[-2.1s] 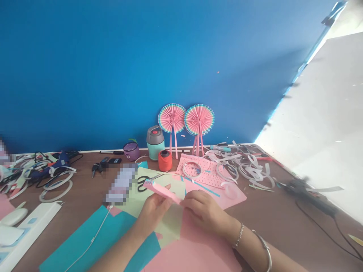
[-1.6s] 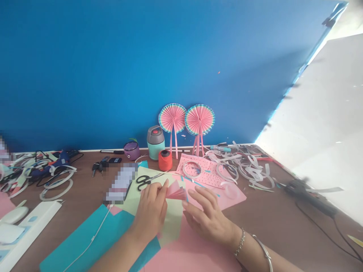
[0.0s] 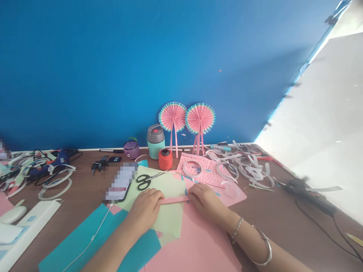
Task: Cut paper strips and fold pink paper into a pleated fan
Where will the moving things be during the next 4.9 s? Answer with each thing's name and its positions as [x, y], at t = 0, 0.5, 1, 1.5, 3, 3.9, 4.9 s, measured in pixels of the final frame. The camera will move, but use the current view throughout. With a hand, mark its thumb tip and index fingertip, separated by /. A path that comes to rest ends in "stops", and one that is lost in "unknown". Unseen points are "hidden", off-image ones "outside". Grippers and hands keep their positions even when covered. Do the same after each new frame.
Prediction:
pleated pink paper with blue edges: [174, 199] [173, 201] [173, 199] [175, 198] [174, 181] [173, 182] [180, 197]
left hand: [159, 199]/[164, 205] [158, 200]/[163, 207] [157, 196]/[162, 200] [156, 199]/[173, 196] [177, 181]/[177, 182] [183, 185]/[182, 188] [188, 194]/[187, 197]
right hand: [192, 194]/[191, 200] [192, 195]/[191, 201] [193, 194]/[193, 199] [192, 196]/[179, 195] [190, 196]/[184, 194] [182, 195]/[179, 195] [193, 182]/[196, 193]

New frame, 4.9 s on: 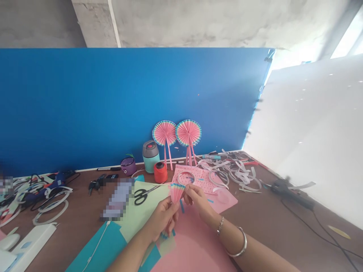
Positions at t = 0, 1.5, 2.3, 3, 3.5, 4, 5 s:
pleated pink paper with blue edges: [174, 206] [176, 209] [178, 204] [155, 188] [153, 187] [157, 192] [157, 189]
left hand: [181, 201]/[181, 205] [177, 202]/[182, 215] [178, 208]/[178, 214] [159, 187]/[162, 185] [156, 185]/[161, 190] [160, 187]/[163, 190] [160, 187]/[163, 189]
right hand: [185, 190]/[188, 200] [179, 205]/[173, 204] [178, 206]/[174, 201] [191, 181]/[190, 180] [185, 201]/[177, 201] [188, 201]/[180, 202] unknown

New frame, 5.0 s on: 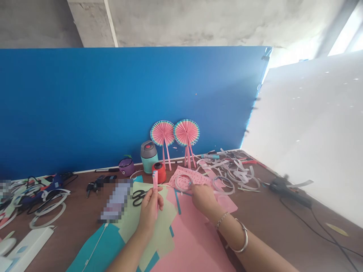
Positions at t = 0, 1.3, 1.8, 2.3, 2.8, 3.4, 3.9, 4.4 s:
pleated pink paper with blue edges: [155, 190] [162, 190] [174, 194] [176, 197] [176, 189] [176, 186] [173, 185] [171, 187]
left hand: [158, 188]/[162, 190] [164, 191]/[168, 200] [172, 198]/[175, 205] [176, 203]/[178, 207] [170, 195]/[169, 189] [163, 192]/[163, 189] [159, 190]/[158, 187] [157, 189]/[157, 187]

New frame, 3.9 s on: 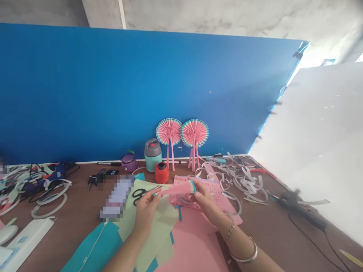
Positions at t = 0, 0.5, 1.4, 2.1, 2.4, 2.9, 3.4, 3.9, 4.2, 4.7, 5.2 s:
pleated pink paper with blue edges: [177, 190] [174, 191] [167, 188] [164, 184] [160, 186] [160, 188] [160, 187] [157, 185] [158, 184] [158, 184] [155, 179]
plain pink paper sheet: [221, 210] [221, 210] [217, 213] [199, 196] [197, 185] [198, 236] [171, 240] [178, 240] [175, 241] stops
pink patterned sheet: [201, 191] [201, 191] [201, 191] [201, 191] [201, 191] [201, 191] [201, 191] [201, 191] [201, 191] [198, 188] [198, 180]
thin blue paper strip: [183, 192] [183, 192] [183, 192] [183, 192] [183, 192] [183, 192] [183, 192] [183, 192] [183, 192] [183, 192] [190, 168]
left hand: [162, 193]/[161, 189] [161, 192]/[160, 189] [156, 192]/[155, 192] [155, 192]/[153, 191] [153, 192]/[152, 191] [151, 192]/[151, 190] [149, 190]/[148, 190] [146, 189]/[144, 188] [146, 187]/[144, 188] [146, 186]/[145, 188] [141, 185]/[140, 187]
right hand: [193, 192]/[187, 182] [191, 189]/[191, 193] [196, 235]/[195, 228] [196, 199]/[193, 199] [217, 178]/[212, 179] [220, 214]/[217, 223] [200, 234]/[192, 249] [197, 217]/[191, 219] [196, 210]/[187, 210] [202, 207]/[190, 186] [208, 190]/[200, 179]

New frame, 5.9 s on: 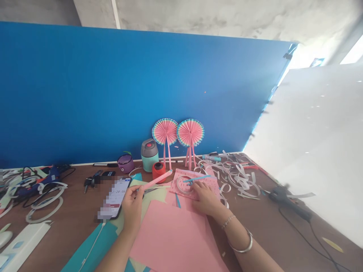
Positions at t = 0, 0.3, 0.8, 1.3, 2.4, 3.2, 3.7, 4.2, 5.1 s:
pleated pink paper with blue edges: [155, 181] [159, 187] stops
white tape roll: [184, 184] [184, 182] [193, 171] [169, 193] [160, 184] [145, 192] [143, 195] [142, 196] [145, 216]
left hand: [142, 187]/[142, 188] [148, 191]/[148, 192] [150, 195]/[151, 193] [164, 195]/[166, 198] [154, 190]/[155, 187] [145, 189]/[146, 186] [147, 190]/[149, 189] [147, 190]/[151, 191] [154, 199]/[159, 203]
right hand: [198, 201]/[190, 191] [190, 188]/[191, 190] [200, 175]/[194, 179] [182, 200]/[177, 200] [180, 201]/[174, 190] [206, 161]/[204, 162] [188, 128]/[186, 130] [143, 158]/[143, 160] unknown

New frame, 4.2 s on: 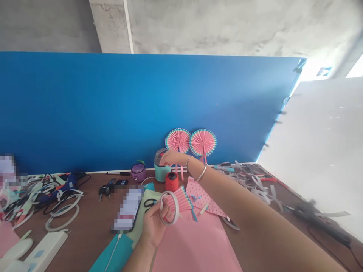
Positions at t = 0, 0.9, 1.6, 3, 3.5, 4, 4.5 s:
white tape roll: [169, 208] [177, 227] [181, 221] [190, 216] [213, 211] [215, 221] [212, 222]
left hand: [163, 201]/[167, 203] [171, 211]/[176, 216] [171, 209]/[177, 213] [178, 206]/[177, 205] [170, 198]/[168, 200] [178, 223]/[175, 229] [176, 221]/[173, 228]

